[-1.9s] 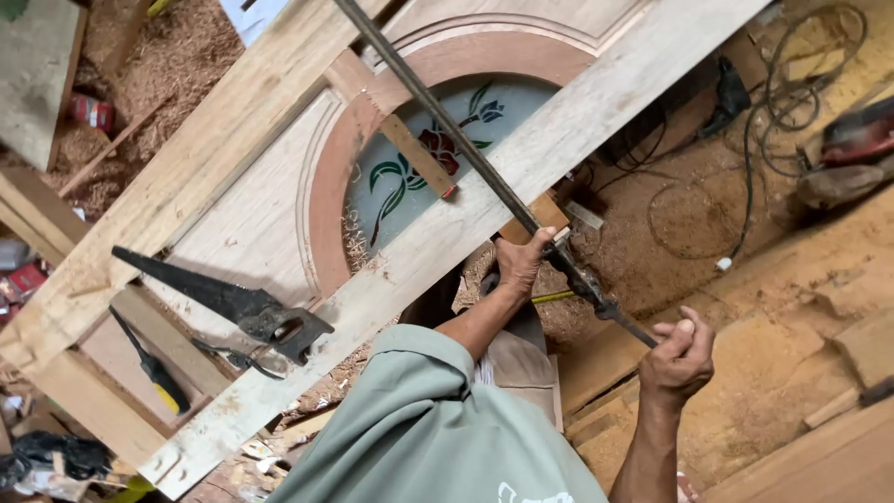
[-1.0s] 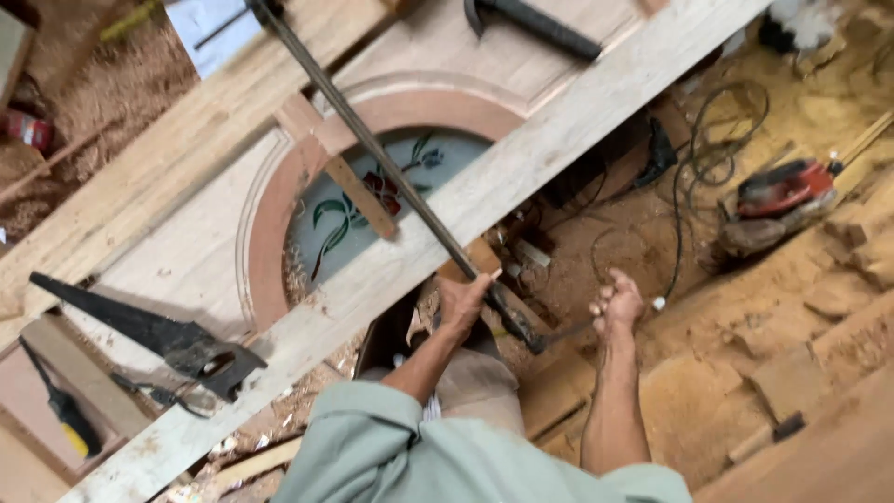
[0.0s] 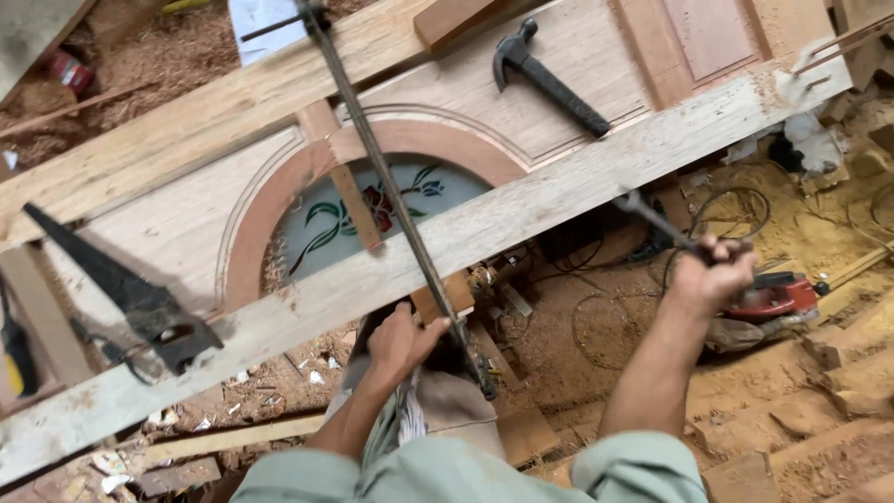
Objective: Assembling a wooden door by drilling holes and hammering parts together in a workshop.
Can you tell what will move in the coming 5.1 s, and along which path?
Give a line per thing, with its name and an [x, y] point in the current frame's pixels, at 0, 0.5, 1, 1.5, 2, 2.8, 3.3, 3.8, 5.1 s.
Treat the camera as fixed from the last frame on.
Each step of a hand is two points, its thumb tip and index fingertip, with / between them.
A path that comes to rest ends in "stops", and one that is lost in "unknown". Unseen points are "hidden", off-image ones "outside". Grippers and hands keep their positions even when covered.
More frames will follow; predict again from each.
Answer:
open-end metal wrench: [668, 228] [628, 136] stops
black claw hammer: [545, 81] [545, 81] [542, 73] [599, 110] [563, 164] [340, 185] [163, 230] [199, 253] [528, 134]
left hand: [448, 320]/[415, 324] [513, 206]/[487, 138] [520, 197]/[489, 138] [519, 199]/[491, 142] [523, 184]/[507, 179] [245, 288]/[207, 282] [231, 304]/[213, 291] [253, 299]/[235, 294] [313, 250]/[285, 235]
right hand: [758, 256]/[749, 251] [631, 139]/[652, 128] [533, 78]/[543, 79] [593, 86]/[585, 104] [531, 150]/[542, 158] [307, 206]/[321, 196] [136, 248]/[144, 243] [191, 254]/[174, 247] [623, 177]/[650, 156]

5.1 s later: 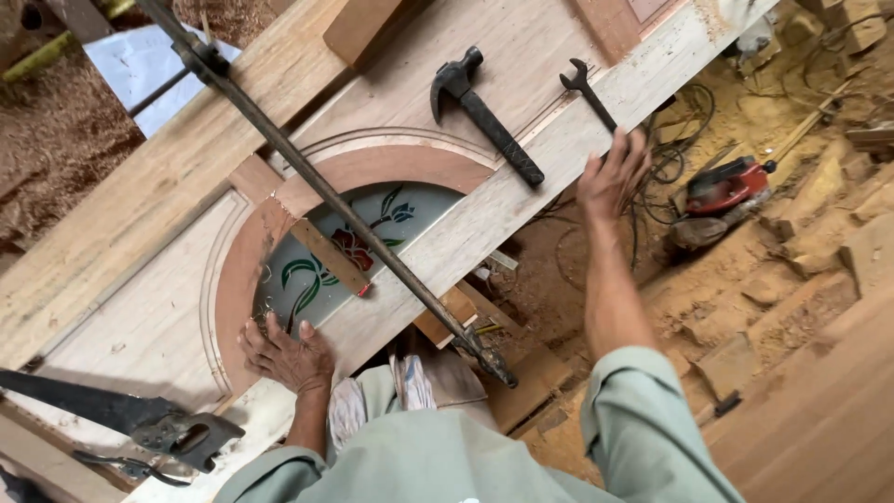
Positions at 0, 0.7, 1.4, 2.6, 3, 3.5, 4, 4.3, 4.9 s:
open-end metal wrench: [594, 102] [579, 365] [499, 434] [494, 423] [497, 417] [509, 434] [509, 428] [517, 436] [564, 343]
left hand: [307, 323]/[270, 314] [495, 394]/[512, 355] [488, 383]/[497, 366] [492, 363]/[496, 367] [492, 362]/[493, 364] [487, 363]/[494, 359] [493, 365]/[494, 362] [496, 367]/[501, 360] [377, 366]/[372, 333]
right hand: [593, 150]/[617, 126] [574, 386]/[572, 381] [482, 459]/[486, 451] [484, 428]/[472, 419] [487, 429]/[478, 430] [501, 438]/[493, 443] [504, 432]/[503, 418] [511, 428]/[507, 413] [538, 347]/[540, 336]

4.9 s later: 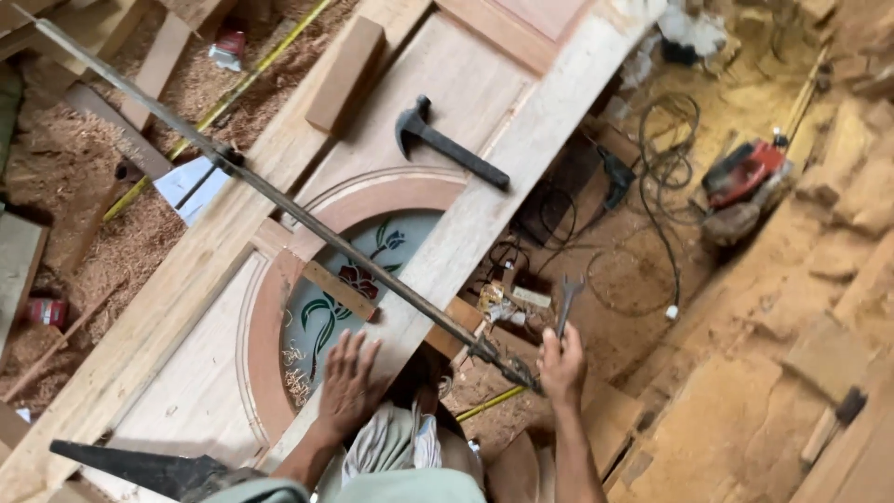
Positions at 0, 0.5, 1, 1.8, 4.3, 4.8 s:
open-end metal wrench: [564, 314] [495, 137] stops
left hand: [389, 378]/[376, 341] [361, 385]/[319, 370] [311, 442]/[276, 440] [315, 439]/[276, 433] [557, 246]/[555, 210] [588, 197]/[577, 159]
right hand: [548, 332]/[551, 324] [539, 189]/[544, 168] [438, 390]/[424, 371] [510, 388]/[518, 372] [654, 473]/[649, 477] [674, 313]/[670, 309]

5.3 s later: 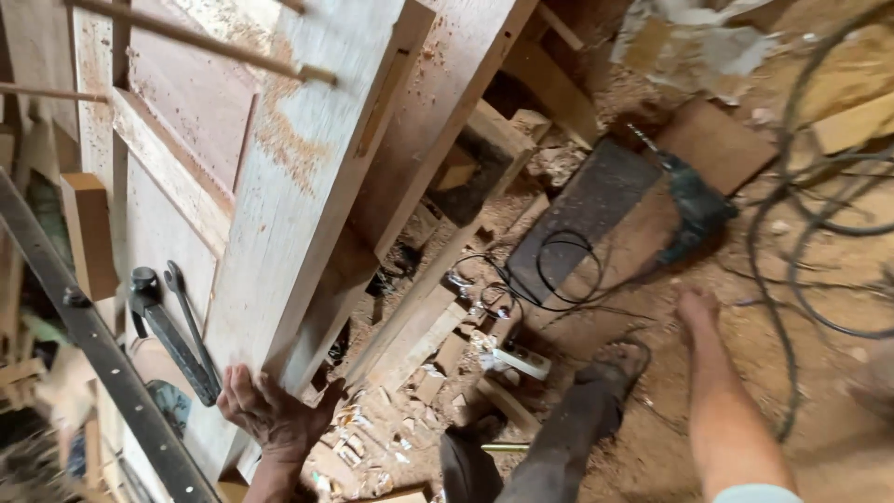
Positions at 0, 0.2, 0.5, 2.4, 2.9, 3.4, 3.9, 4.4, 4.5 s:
teal corded electric drill: [694, 207] [694, 207] [701, 202] hidden hidden outside outside outside outside
left hand: [337, 376]/[259, 363] [343, 378]/[263, 362] [353, 377]/[273, 361] [332, 458]/[322, 361] outside outside outside outside outside
right hand: [675, 281]/[683, 290] [679, 255]/[700, 269] [668, 239]/[693, 251] unknown

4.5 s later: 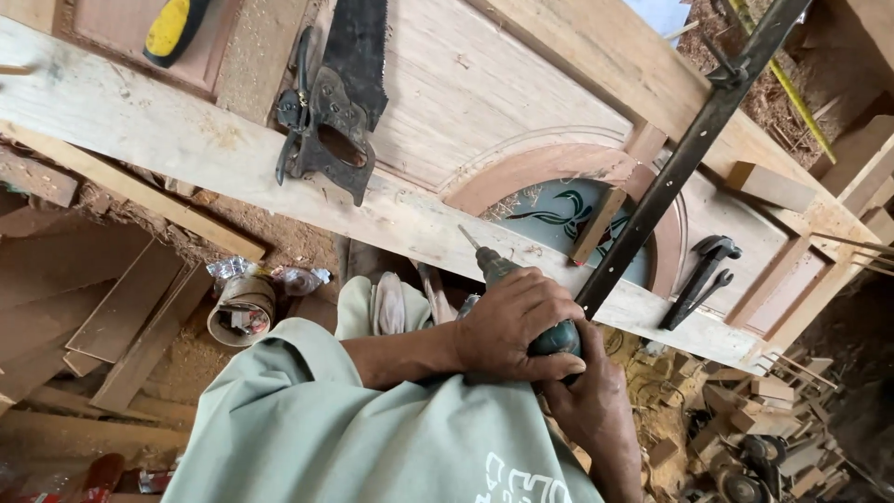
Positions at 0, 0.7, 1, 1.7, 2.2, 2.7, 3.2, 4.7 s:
black claw hammer: [697, 278] [697, 278] [697, 278] [697, 278] [697, 278] [697, 278] [701, 263] [491, 179]
teal corded electric drill: [525, 300] [531, 300] [547, 325] [592, 225] [562, 202] [566, 194] stops
left hand: [575, 370]/[578, 314] [577, 359]/[586, 304] [510, 269]/[509, 235] [475, 212]/[449, 198] [477, 204]/[452, 196] [475, 206]/[453, 198] [478, 217]/[461, 196] [449, 211]/[438, 199]
right hand: [549, 366]/[568, 321] [548, 375]/[572, 334] [549, 381]/[578, 332] [591, 255]/[577, 243] [557, 227]/[547, 220] [562, 266]/[574, 256] [699, 263]/[714, 268] [494, 189]/[488, 166]

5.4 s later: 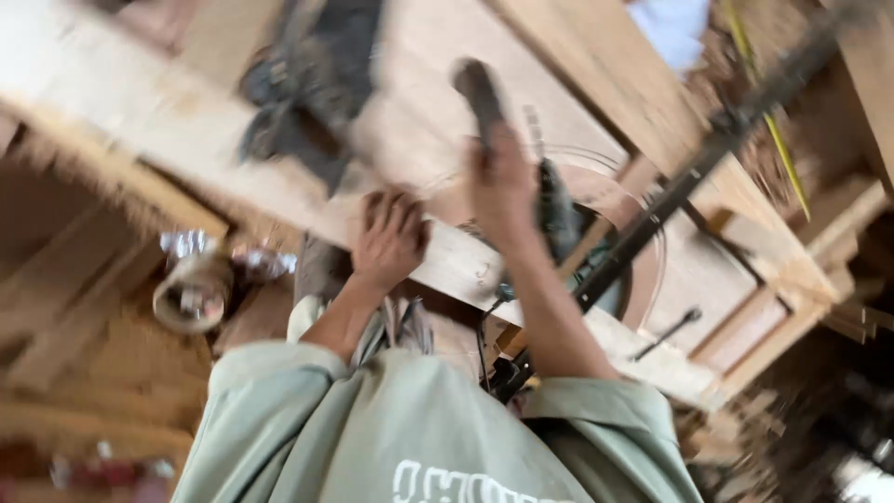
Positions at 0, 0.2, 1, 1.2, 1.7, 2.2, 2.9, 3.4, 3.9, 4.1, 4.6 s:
black claw hammer: [486, 123] [431, 60] [393, 90] stops
teal corded electric drill: [556, 217] [556, 217] [549, 224] [555, 228] [527, 362] [488, 321] [485, 312] [483, 308] stops
left hand: [430, 223]/[418, 208] [422, 224]/[418, 214] [427, 251]/[445, 222] [427, 247]/[439, 213] [552, 426]/[576, 354] [544, 397]/[540, 356] [546, 380]/[538, 344] [542, 373]/[534, 341] [543, 373]/[533, 342] [544, 373]/[533, 341] [538, 367]/[528, 335]
right hand: [476, 142]/[486, 117] [422, 115]/[442, 66] [540, 253]/[557, 247] [551, 265]/[549, 265] [525, 421]/[559, 369] [500, 407]/[546, 359] [497, 395]/[539, 347] [499, 392]/[534, 356] [504, 397]/[546, 353] [500, 392]/[543, 349] [498, 390]/[537, 350]

